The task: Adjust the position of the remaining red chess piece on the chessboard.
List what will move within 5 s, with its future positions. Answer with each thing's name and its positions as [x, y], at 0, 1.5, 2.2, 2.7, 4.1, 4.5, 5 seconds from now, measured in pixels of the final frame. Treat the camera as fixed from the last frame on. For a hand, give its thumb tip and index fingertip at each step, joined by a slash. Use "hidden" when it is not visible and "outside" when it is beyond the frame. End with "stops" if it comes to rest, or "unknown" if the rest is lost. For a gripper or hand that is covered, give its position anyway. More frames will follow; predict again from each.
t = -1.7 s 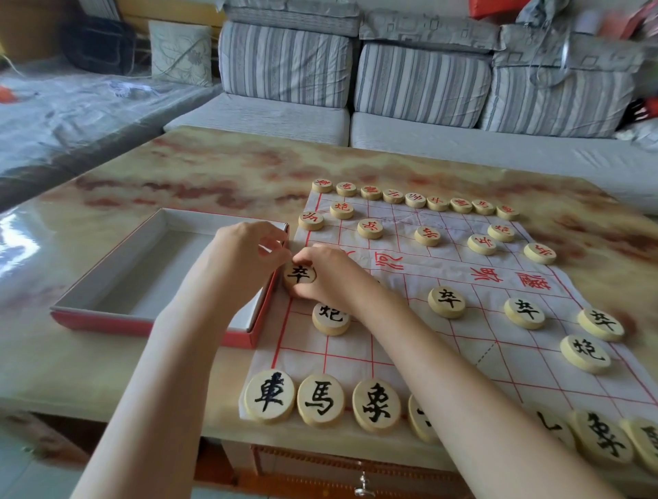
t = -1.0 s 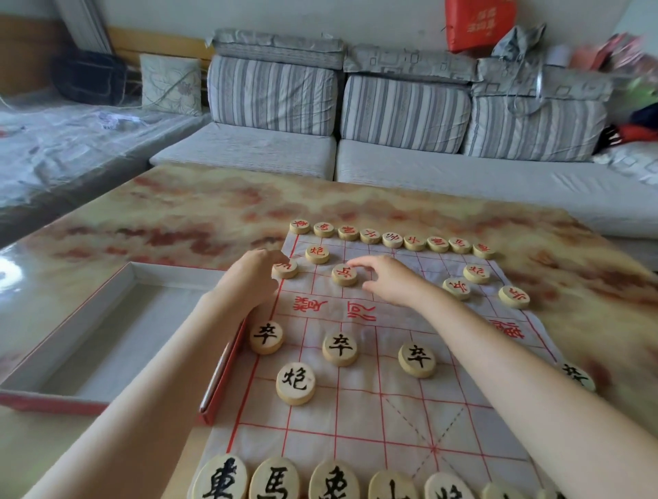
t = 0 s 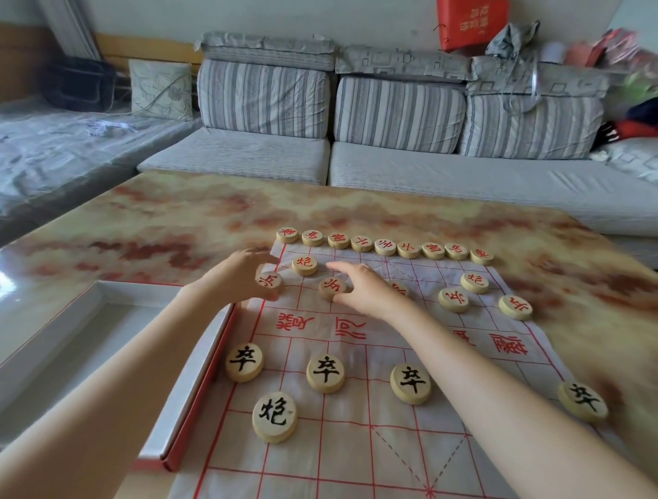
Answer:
left hand: [279, 295]/[279, 258] [258, 274]/[279, 254] [278, 291]/[277, 261] [278, 293]/[272, 269] [392, 301]/[395, 269] [380, 292]/[407, 282] [414, 306]/[406, 267]
right hand: [331, 294]/[326, 260] [327, 291]/[332, 269] [327, 291]/[332, 269] [326, 292]/[333, 270] [442, 298]/[462, 285] [442, 299]/[456, 286] [443, 303]/[452, 278]

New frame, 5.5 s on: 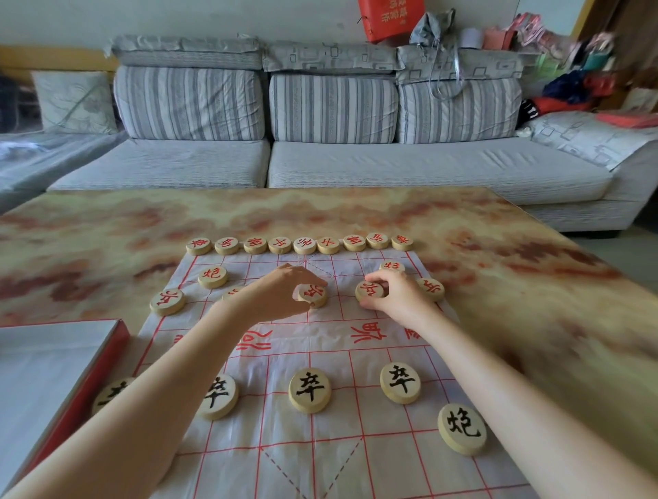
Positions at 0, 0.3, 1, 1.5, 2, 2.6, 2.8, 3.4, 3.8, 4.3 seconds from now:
left hand: [309, 306]/[327, 282] [316, 301]/[315, 277] [323, 297]/[310, 268] [383, 264]/[382, 247] [418, 262]/[379, 241] [405, 277]/[387, 250] [405, 278]/[383, 257] [401, 277]/[389, 259] [401, 275]/[389, 255] [375, 269]/[367, 250]
right hand: [360, 298]/[365, 272] [361, 298]/[364, 272] [362, 294]/[369, 264] [409, 291]/[438, 280] [415, 293]/[433, 279] [411, 294]/[436, 276] [425, 298]/[422, 271] [421, 298]/[429, 274] stops

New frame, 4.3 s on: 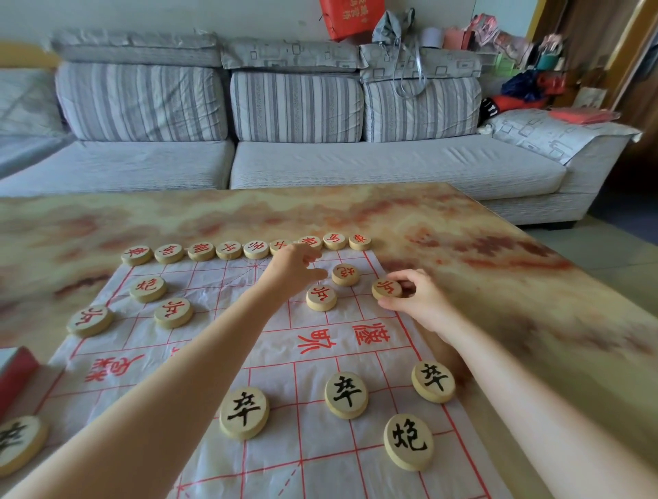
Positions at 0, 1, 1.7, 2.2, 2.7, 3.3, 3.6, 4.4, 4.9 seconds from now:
left hand: [327, 271]/[319, 251] [96, 313]/[105, 288] [99, 310]/[103, 285] [112, 267]/[123, 252] [127, 263]/[124, 241] [151, 249]/[131, 250] [139, 253]/[132, 243] [142, 260]/[130, 245] [142, 262]/[129, 245]
right hand: [377, 302]/[384, 275] [225, 296]/[224, 274] [180, 292]/[177, 277] [109, 299]/[165, 266] [115, 297]/[169, 260] [144, 305]/[147, 274] [122, 301]/[157, 263] [135, 307]/[155, 273] [131, 307]/[155, 275]

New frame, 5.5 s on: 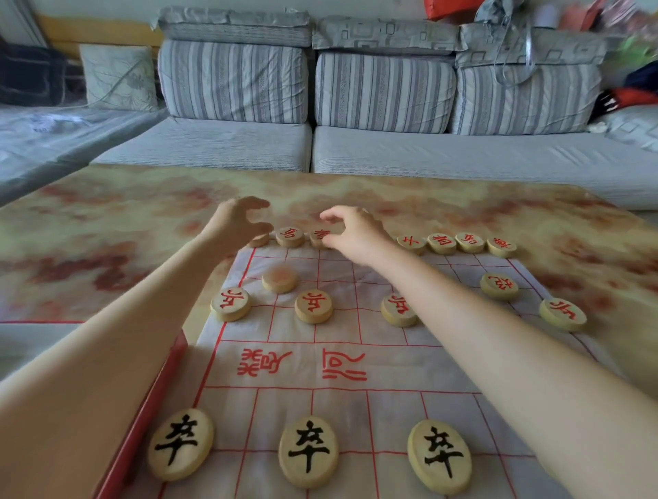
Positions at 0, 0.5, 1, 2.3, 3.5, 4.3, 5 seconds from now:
left hand: [272, 228]/[268, 204] [297, 243]/[301, 227] [303, 240]/[298, 206] [302, 242]/[296, 231] [359, 243]/[354, 226] [372, 244]/[362, 218] [361, 241]/[354, 224]
right hand: [318, 238]/[317, 216] [320, 238]/[316, 229] [311, 237]/[315, 221] [315, 239]/[316, 231] [389, 247]/[378, 237] [370, 242]/[374, 226] [371, 245]/[377, 234]

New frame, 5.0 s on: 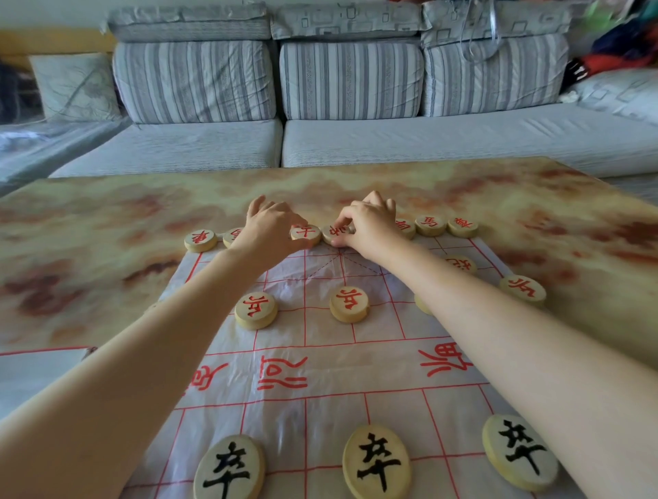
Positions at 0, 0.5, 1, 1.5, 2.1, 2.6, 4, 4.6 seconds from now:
left hand: [315, 235]/[308, 217] [315, 234]/[306, 221] [317, 237]/[305, 218] [364, 232]/[378, 214] [382, 235]/[371, 219] [377, 235]/[381, 221] [387, 229]/[367, 215] [383, 229]/[362, 214]
right hand: [325, 238]/[332, 225] [324, 237]/[333, 225] [325, 236]/[338, 214] [409, 230]/[397, 217] [397, 229]/[396, 220] [397, 228]/[389, 215] stops

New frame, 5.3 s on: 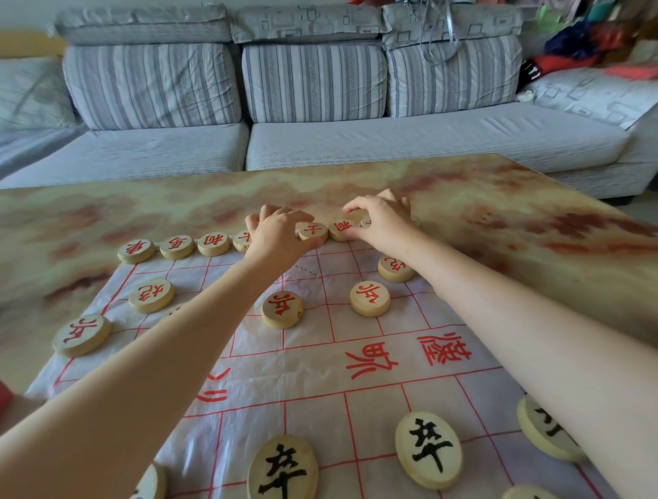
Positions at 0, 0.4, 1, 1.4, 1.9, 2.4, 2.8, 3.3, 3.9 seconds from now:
left hand: [326, 232]/[313, 215] [328, 232]/[318, 226] [368, 223]/[368, 208] [395, 220]/[362, 209] [377, 219]/[383, 196] [382, 223]/[377, 209] [401, 226]/[372, 211] [393, 225]/[372, 213] [392, 224]/[371, 210]
right hand: [340, 226]/[341, 206] [342, 229]/[338, 221] [403, 223]/[404, 210] [389, 234]/[414, 213] [412, 226]/[412, 195] [409, 228]/[408, 208] [394, 228]/[415, 209] stops

